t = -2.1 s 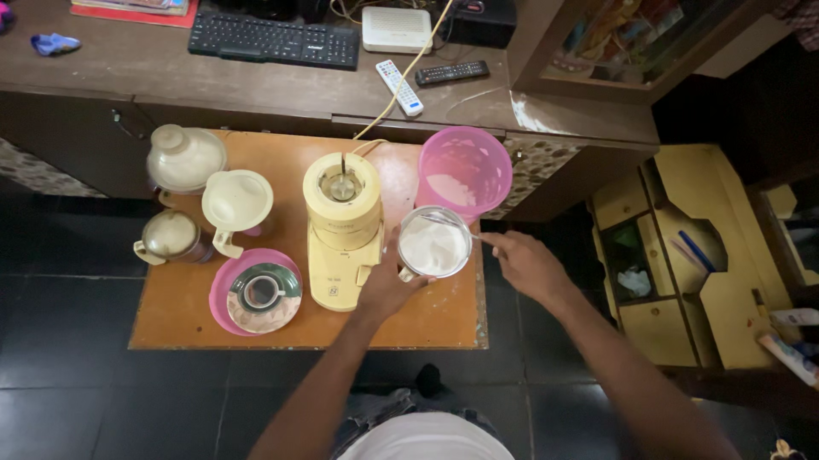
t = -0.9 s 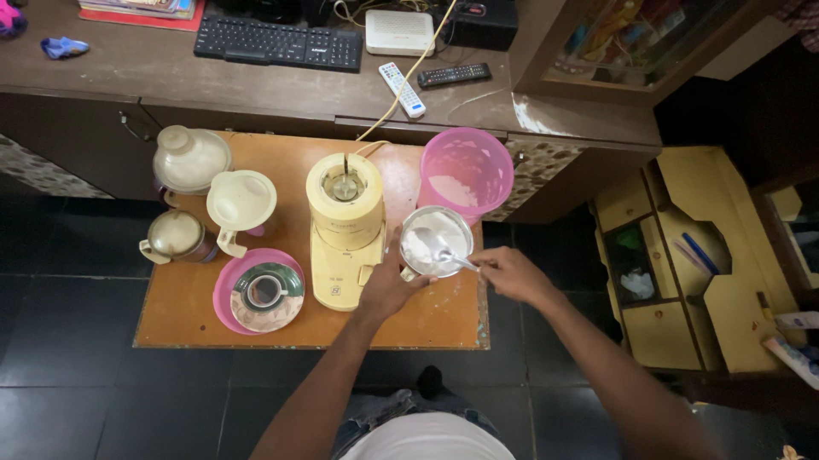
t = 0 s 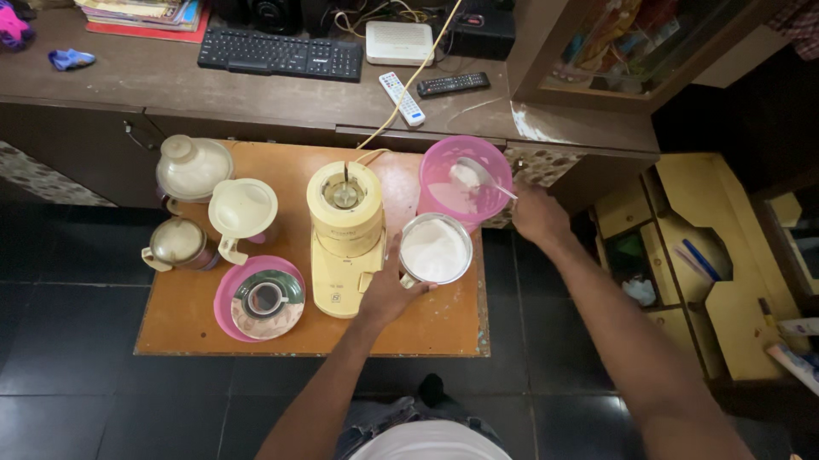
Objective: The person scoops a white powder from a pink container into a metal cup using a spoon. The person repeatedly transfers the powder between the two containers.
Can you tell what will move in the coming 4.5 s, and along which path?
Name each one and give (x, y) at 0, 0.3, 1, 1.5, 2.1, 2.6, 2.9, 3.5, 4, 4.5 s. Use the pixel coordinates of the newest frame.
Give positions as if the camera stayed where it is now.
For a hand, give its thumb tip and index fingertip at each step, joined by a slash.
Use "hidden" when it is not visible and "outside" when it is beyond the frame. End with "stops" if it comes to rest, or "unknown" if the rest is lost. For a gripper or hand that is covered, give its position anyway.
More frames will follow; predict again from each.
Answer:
metal spoon: (495, 185) (494, 194) (467, 248) (469, 250) (469, 244) (489, 203) (495, 197) (496, 202) (465, 243) (460, 267)
right hand: (518, 201)/(518, 183) (518, 206)/(515, 199) (504, 242)/(470, 242) (499, 249)/(488, 245) (500, 248)/(492, 242) (516, 215)/(510, 217) (514, 215)/(509, 206) (512, 220)/(504, 211) (497, 258)/(479, 235) (483, 274)/(469, 264)

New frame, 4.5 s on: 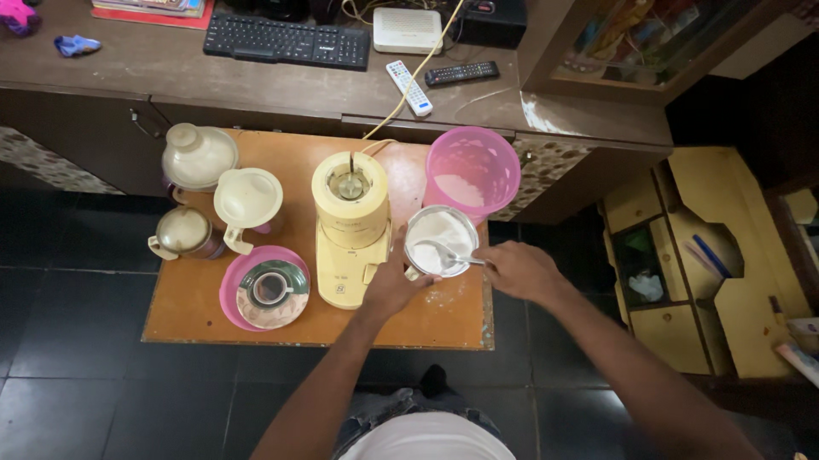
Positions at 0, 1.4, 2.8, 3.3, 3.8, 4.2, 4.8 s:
metal spoon: (466, 259) (506, 175) (465, 240) (467, 244) (488, 225) (499, 195) (474, 239)
left hand: (440, 281)/(400, 223) (442, 276)/(402, 218) (412, 258)/(400, 222) (426, 263)/(398, 223) (438, 294)/(407, 237) stops
right hand: (489, 267)/(474, 257) (520, 197)/(514, 180) (481, 249)/(481, 245) (487, 250)/(481, 242) (515, 243)/(508, 236) (517, 206)/(511, 209) (494, 249)/(490, 242)

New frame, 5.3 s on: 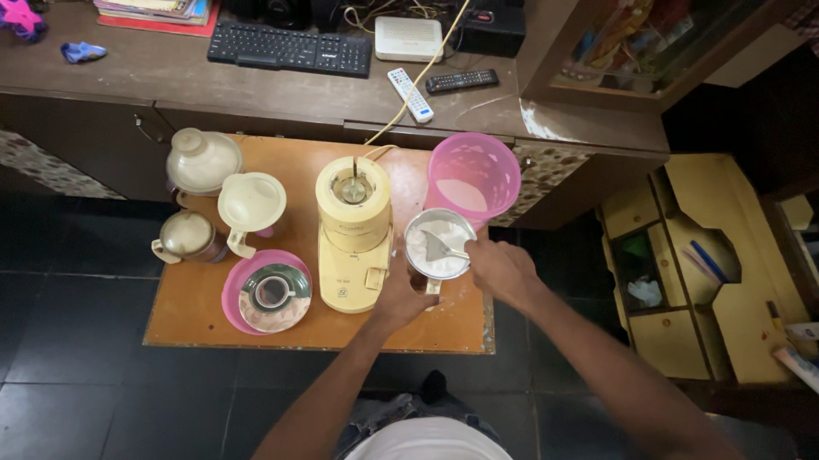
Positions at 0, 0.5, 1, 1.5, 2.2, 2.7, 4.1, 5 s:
metal spoon: (457, 254) (462, 263) (481, 235) (504, 193) (489, 241) (471, 264) (488, 236) (506, 190)
right hand: (482, 266)/(479, 259) (485, 272)/(480, 266) (511, 248)/(503, 243) (520, 213)/(519, 210) (508, 256)/(504, 252) (487, 271)/(482, 267) (505, 251)/(504, 248) (517, 207)/(515, 195)

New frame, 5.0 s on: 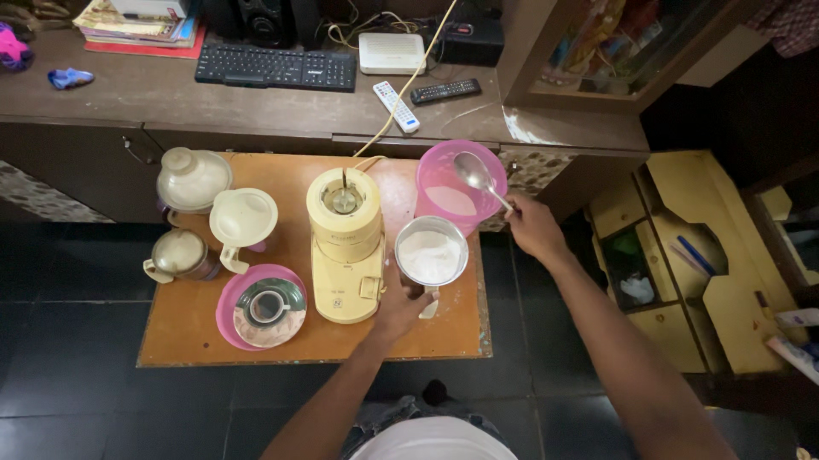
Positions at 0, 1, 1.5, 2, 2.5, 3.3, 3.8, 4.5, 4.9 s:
metal spoon: (494, 193) (449, 264) (461, 264) (479, 220) (493, 192) (470, 248) (455, 243) (443, 263) (456, 259)
right hand: (505, 209)/(502, 198) (470, 271)/(459, 263) (482, 269)/(470, 259) (503, 233)/(491, 225) (508, 208)/(504, 203) (487, 259)/(478, 247) (462, 256)/(470, 249) (461, 270)/(450, 261) (472, 269)/(469, 260)

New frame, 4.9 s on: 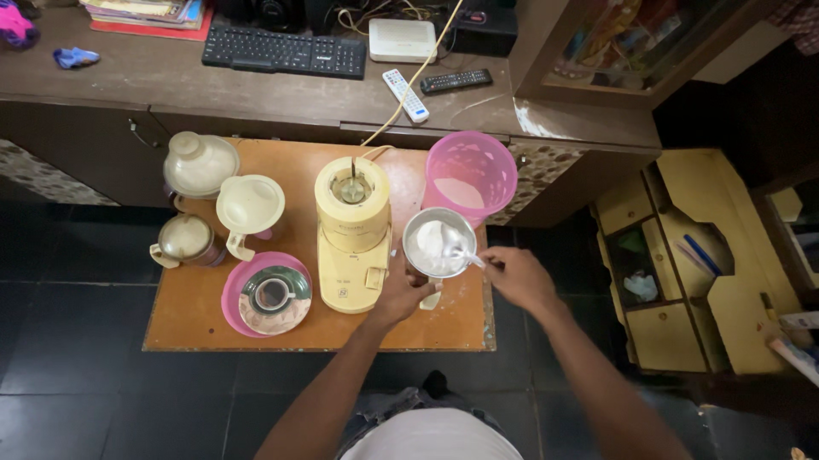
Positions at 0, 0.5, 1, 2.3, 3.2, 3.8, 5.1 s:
metal spoon: (466, 256) (475, 253) (499, 201) (468, 244) (467, 270) (485, 259) (502, 197)
steel mixer cup with cream handle: (439, 243) (440, 244) (442, 246) (445, 246) (453, 255) (446, 257) (445, 252)
right hand: (482, 266)/(479, 256) (493, 267)/(490, 262) (516, 218)/(510, 215) (485, 256)/(483, 247) (491, 275)/(479, 267) (503, 266)/(496, 258) (521, 214)/(511, 199)

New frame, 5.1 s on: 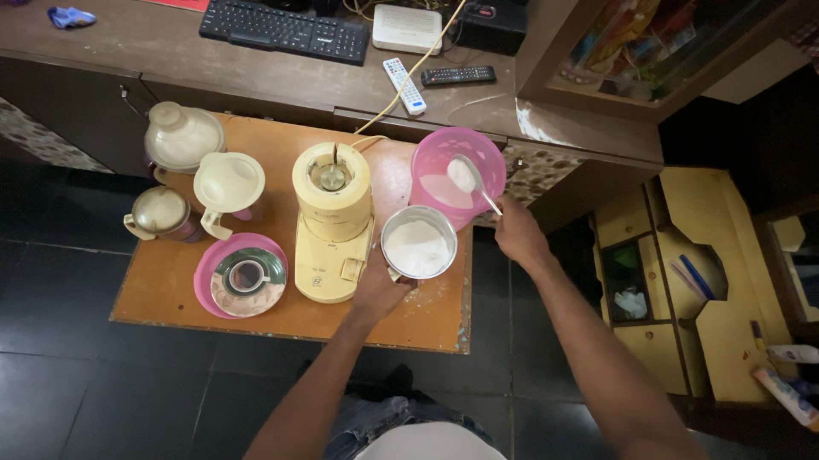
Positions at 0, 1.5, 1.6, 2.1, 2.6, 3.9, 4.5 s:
metal spoon: (485, 194) (443, 242) (440, 246) (428, 260) (436, 261) (490, 185) (443, 238)
right hand: (502, 213)/(494, 197) (463, 256)/(458, 248) (462, 258)/(452, 247) (450, 273)/(441, 265) (460, 269)/(447, 259) (506, 208)/(498, 188) (476, 244)/(460, 227)

